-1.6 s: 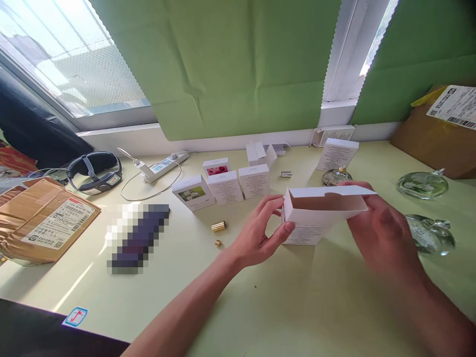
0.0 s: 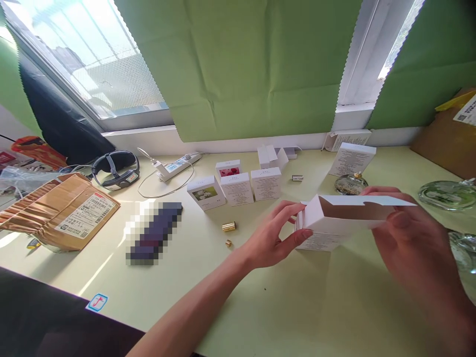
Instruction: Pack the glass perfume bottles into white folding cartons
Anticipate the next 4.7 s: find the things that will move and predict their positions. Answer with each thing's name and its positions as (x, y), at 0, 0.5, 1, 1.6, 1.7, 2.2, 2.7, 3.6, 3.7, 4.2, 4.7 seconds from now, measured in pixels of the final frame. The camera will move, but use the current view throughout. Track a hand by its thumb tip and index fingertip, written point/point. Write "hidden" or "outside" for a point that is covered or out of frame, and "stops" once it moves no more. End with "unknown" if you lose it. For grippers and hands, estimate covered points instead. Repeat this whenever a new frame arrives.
white cardboard insert with thumb notch: (354, 215) (348, 214) (347, 219) (336, 233) (339, 232) (343, 247) (342, 221) (328, 223) (328, 224) (379, 191) (355, 203)
white folding carton with printed text: (319, 240) (318, 241) (317, 241) (314, 226) (315, 226) (313, 219) (312, 227) (309, 226) (309, 226) (318, 235) (322, 236)
left hand: (309, 237)/(313, 210) (310, 236)/(310, 209) (308, 234)/(313, 212) (293, 224)/(308, 211) (292, 223)/(308, 211) (295, 238)/(306, 205) (293, 222)/(304, 201) (289, 223)/(306, 196) (287, 221)/(307, 194) (309, 235)/(303, 192) (310, 233)/(300, 206)
right hand: (380, 210)/(366, 203) (374, 206)/(363, 201) (370, 220)/(366, 212) (349, 251)/(341, 223) (348, 251)/(340, 223) (349, 257)/(338, 231) (344, 229)/(334, 212) (332, 232)/(327, 199) (332, 233)/(326, 201) (376, 214)/(373, 195) (361, 218)/(347, 199)

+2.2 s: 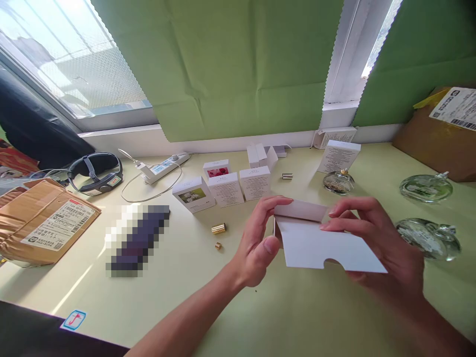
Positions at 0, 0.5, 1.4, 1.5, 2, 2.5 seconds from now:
white cardboard insert with thumb notch: (329, 247) (328, 220) (315, 222) (315, 223) (362, 188) (340, 201)
white folding carton with printed text: (299, 219) (298, 227) (295, 226) (296, 227) (306, 234) (309, 235)
left hand: (280, 241)/(293, 205) (280, 224)/(291, 201) (275, 224)/(293, 196) (273, 223)/(294, 193) (297, 234)/(290, 192) (298, 233)/(288, 206)
right hand: (334, 257)/(323, 230) (330, 228)/(320, 211) (320, 230)/(314, 198) (319, 231)/(312, 200) (360, 212)/(357, 192) (346, 215)/(333, 197)

